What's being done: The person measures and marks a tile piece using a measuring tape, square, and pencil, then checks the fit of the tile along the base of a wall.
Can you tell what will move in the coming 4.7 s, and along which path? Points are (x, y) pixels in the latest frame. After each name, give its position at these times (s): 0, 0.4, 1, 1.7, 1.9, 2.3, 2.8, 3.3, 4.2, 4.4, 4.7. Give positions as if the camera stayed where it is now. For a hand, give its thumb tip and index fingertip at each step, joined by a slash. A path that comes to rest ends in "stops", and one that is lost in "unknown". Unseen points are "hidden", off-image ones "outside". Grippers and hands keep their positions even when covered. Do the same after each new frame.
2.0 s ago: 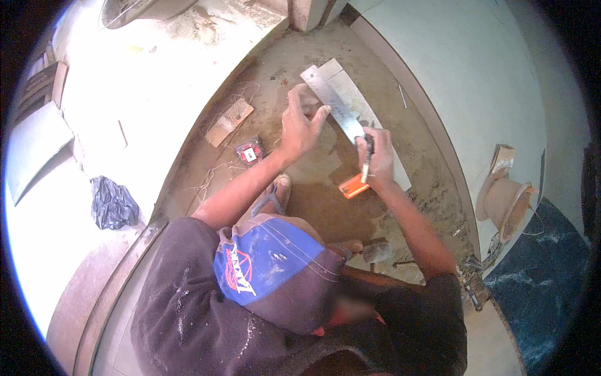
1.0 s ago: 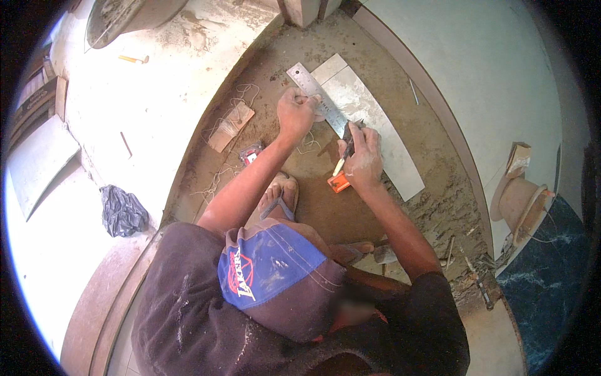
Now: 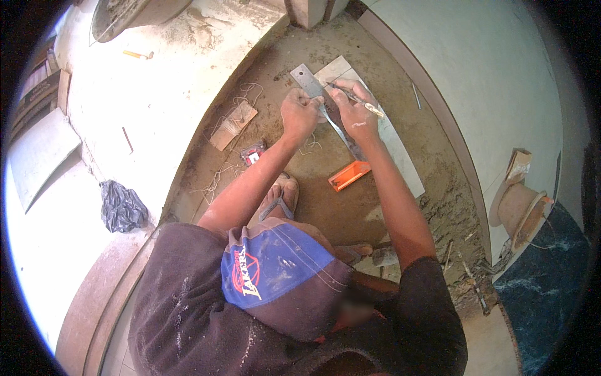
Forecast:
steel try square with orange handle: (333, 118) (332, 118) (331, 118) (332, 118) (332, 117) (329, 123) (318, 133) stops
dark pencil with cream end: (359, 101) (350, 89) (347, 84) (353, 93) (356, 95) (388, 141) (383, 149) (380, 155) (340, 142) (313, 136) (429, 155)
long off-white tile strip: (382, 127) (382, 127) (382, 127) (382, 127) (382, 127) (366, 122) (369, 123) (358, 125) (308, 94) (228, 67) (126, 26)
left hand: (320, 99)/(313, 100) (321, 99)/(313, 100) (321, 99)/(314, 101) (322, 98)/(315, 100) (322, 99)/(314, 100) (315, 106)/(304, 108) (303, 115)/(292, 116) (304, 98)/(308, 105) (323, 133)/(331, 127) (243, 89)/(259, 78) (103, 44)/(114, 30)
right hand: (337, 93)/(337, 85) (328, 86)/(329, 80) (324, 82)/(326, 75) (333, 91)/(334, 85) (335, 93)/(336, 88) (369, 127)/(390, 107) (367, 151)/(392, 122) (367, 157)/(389, 122) (322, 143)/(348, 87) (283, 135)/(308, 55) (383, 130)/(437, 68)

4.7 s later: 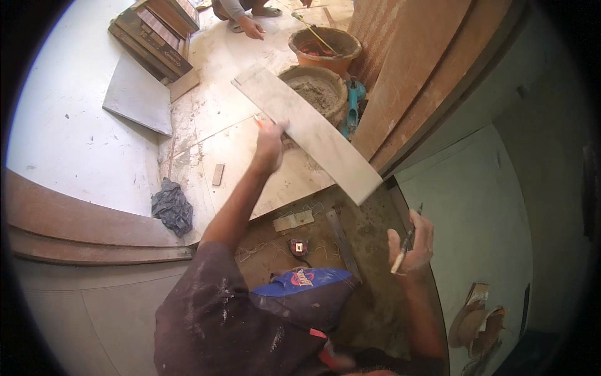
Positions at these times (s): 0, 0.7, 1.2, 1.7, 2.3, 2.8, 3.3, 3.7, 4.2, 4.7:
steel try square with orange handle: (342, 244) (342, 244) (342, 244) (342, 244) (342, 247) (394, 242) (459, 237) (458, 234) (461, 240) (464, 243)
dark pencil with cream end: (407, 243) (435, 267) (430, 268) (373, 282) (350, 279) (397, 282) (448, 262) (451, 257) (458, 267) (457, 270)
long off-white tile strip: (308, 129) (277, 50) (262, 36) hidden hidden hidden hidden hidden hidden hidden
red and black tape measure: (299, 247) (299, 247) (299, 247) (299, 247) (299, 247) (300, 251) (312, 253) (334, 244) (425, 235) (447, 240)
left hand: (287, 120)/(294, 118) (253, 40)/(258, 41) (238, 29)/(246, 32) (275, 141)/(277, 142) (293, 257)/(298, 238) (297, 260)/(298, 243) (307, 261)/(308, 246) (326, 251)/(327, 234) (412, 243)/(415, 224) (438, 245)/(444, 230)
right hand: (392, 232)/(415, 212) (427, 259)/(439, 248) (423, 257)/(432, 246) (367, 278)/(376, 267) (345, 278)/(354, 267) (394, 277)/(404, 267) (453, 265)/(460, 257) (449, 260)/(455, 251) (456, 266)/(462, 264) (455, 274)/(458, 275)

